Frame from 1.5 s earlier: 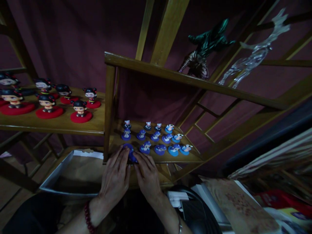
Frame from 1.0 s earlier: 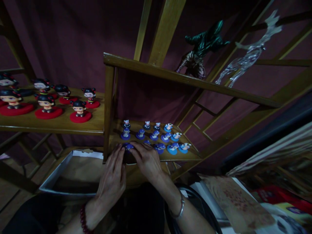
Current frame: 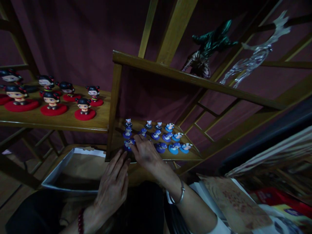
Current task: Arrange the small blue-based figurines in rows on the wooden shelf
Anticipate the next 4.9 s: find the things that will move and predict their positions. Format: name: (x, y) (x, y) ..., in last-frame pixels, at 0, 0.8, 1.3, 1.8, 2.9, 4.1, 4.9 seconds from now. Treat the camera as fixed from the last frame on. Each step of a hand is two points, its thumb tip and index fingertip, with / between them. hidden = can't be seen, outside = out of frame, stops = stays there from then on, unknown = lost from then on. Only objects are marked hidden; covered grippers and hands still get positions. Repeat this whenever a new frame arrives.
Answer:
purple figurine with round blue-violet base: (130, 145) (130, 153) (130, 155) (129, 156) (131, 160) (135, 161) (137, 163)
left hand: (124, 173)/(132, 160) (129, 166)/(127, 164) (130, 163)/(126, 167) (128, 165)/(121, 168) (124, 167)/(122, 151) (128, 166)/(127, 153) (128, 165)/(130, 157)
right hand: (131, 144)/(130, 141) (134, 151)/(132, 145) (136, 156)/(133, 149) (135, 158)/(133, 148) (134, 164)/(133, 152) (137, 164)/(135, 153) (137, 165)/(136, 155)

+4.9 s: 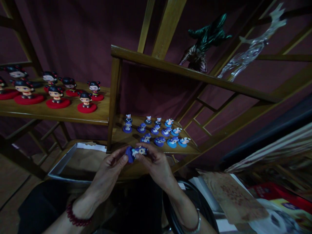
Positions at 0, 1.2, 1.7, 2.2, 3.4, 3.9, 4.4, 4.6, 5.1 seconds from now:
purple figurine with round blue-violet base: (136, 153) (135, 153) (136, 153) (135, 155) (137, 155) (134, 154) (134, 150) (133, 150) (133, 141)
left hand: (128, 154)/(129, 148) (129, 155)/(129, 148) (128, 155)/(129, 150) (129, 155)/(129, 150) (135, 162)/(130, 150) (131, 159)/(128, 151) (132, 155)/(129, 147) (130, 154)/(128, 146) (129, 145)/(128, 137)
right hand: (136, 154)/(135, 146) (136, 155)/(134, 147) (138, 153)/(136, 143) (136, 155)/(133, 150) (137, 157)/(135, 152) (134, 156)/(129, 152) (134, 152)/(129, 148) (133, 152)/(128, 148) (135, 142)/(131, 136)

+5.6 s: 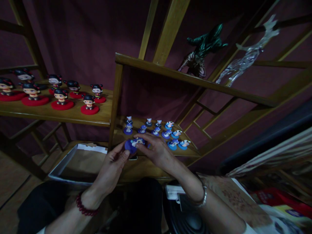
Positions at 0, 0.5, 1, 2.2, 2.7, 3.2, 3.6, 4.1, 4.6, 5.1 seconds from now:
purple figurine with round blue-violet base: (134, 144) (135, 145) (135, 146) (137, 147) (139, 149) (139, 148) (137, 148) (136, 150) (136, 151) (135, 143)
left hand: (131, 149)/(132, 141) (131, 149)/(132, 142) (132, 149)/(131, 142) (135, 153)/(132, 145) (134, 157)/(133, 145) (135, 155)/(133, 144) (135, 154)/(132, 146) (132, 155)/(133, 148) (131, 156)/(131, 149) (133, 148)/(133, 141)
right hand: (136, 144)/(132, 138) (136, 146)/(134, 140) (135, 147)/(131, 143) (134, 150)/(135, 144) (136, 149)/(138, 149) (137, 149)/(137, 144) (136, 150)/(135, 144) (135, 151)/(131, 145) (136, 154)/(131, 145) (136, 145)/(131, 138)

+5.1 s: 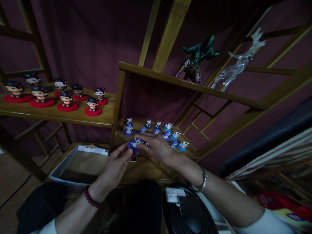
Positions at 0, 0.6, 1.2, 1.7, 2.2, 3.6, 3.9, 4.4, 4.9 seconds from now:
small black-and-white figurine with dark base: (129, 122) (129, 122) (129, 122) (129, 122) (129, 122) (136, 119) (141, 120) stops
left hand: (134, 148)/(134, 142) (132, 148)/(130, 144) (129, 151)/(127, 145) (130, 152)/(129, 146) (140, 156)/(144, 148) (136, 152)/(145, 148) (136, 152)/(144, 148) (136, 153)/(145, 148) (132, 156)/(141, 151)
right hand: (137, 145)/(132, 139) (134, 141)/(129, 135) (130, 139)/(127, 136) (133, 141)/(128, 132) (147, 129)/(143, 124) (136, 120)/(134, 121) (142, 121)/(140, 122) (141, 122)/(138, 120) (135, 127)/(131, 123)

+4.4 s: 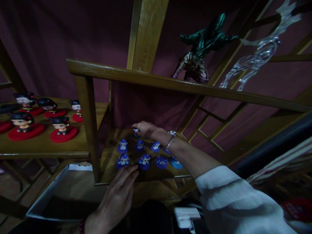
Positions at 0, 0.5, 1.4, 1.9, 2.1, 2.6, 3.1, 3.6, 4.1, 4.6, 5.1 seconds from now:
left hand: (129, 181)/(140, 174) (124, 187)/(136, 178) (125, 181)/(131, 170) (131, 183)/(138, 170) (132, 180)/(136, 168) (139, 182)/(142, 167) (142, 182)/(144, 166) (142, 202)/(149, 185) (139, 198)/(146, 183) (140, 198)/(148, 184) (161, 202)/(170, 187)
right hand: (137, 133)/(133, 130) (128, 142)/(123, 137) (121, 148)/(116, 142) (144, 138)/(137, 133) (145, 144)/(137, 137) (142, 147)/(139, 145) (143, 146)/(136, 136) (145, 165)/(141, 152) (143, 162)/(140, 155) (144, 162)/(140, 149) (162, 149)/(155, 141)

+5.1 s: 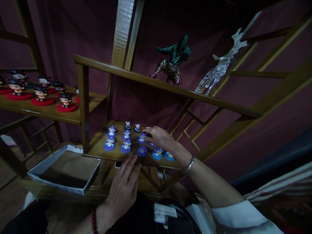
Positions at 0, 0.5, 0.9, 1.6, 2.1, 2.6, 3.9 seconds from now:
left hand: (132, 175)/(141, 165) (135, 169)/(143, 159) (132, 170)/(140, 160) (130, 171)/(140, 161) (129, 173)/(141, 160) (133, 171)/(143, 161) (154, 180)/(161, 170)
right hand: (144, 138)/(141, 132) (140, 139)/(137, 135) (140, 139)/(137, 135) (144, 127)/(139, 123) (161, 147)/(156, 137) (165, 172)/(162, 158) (168, 137)/(164, 133)

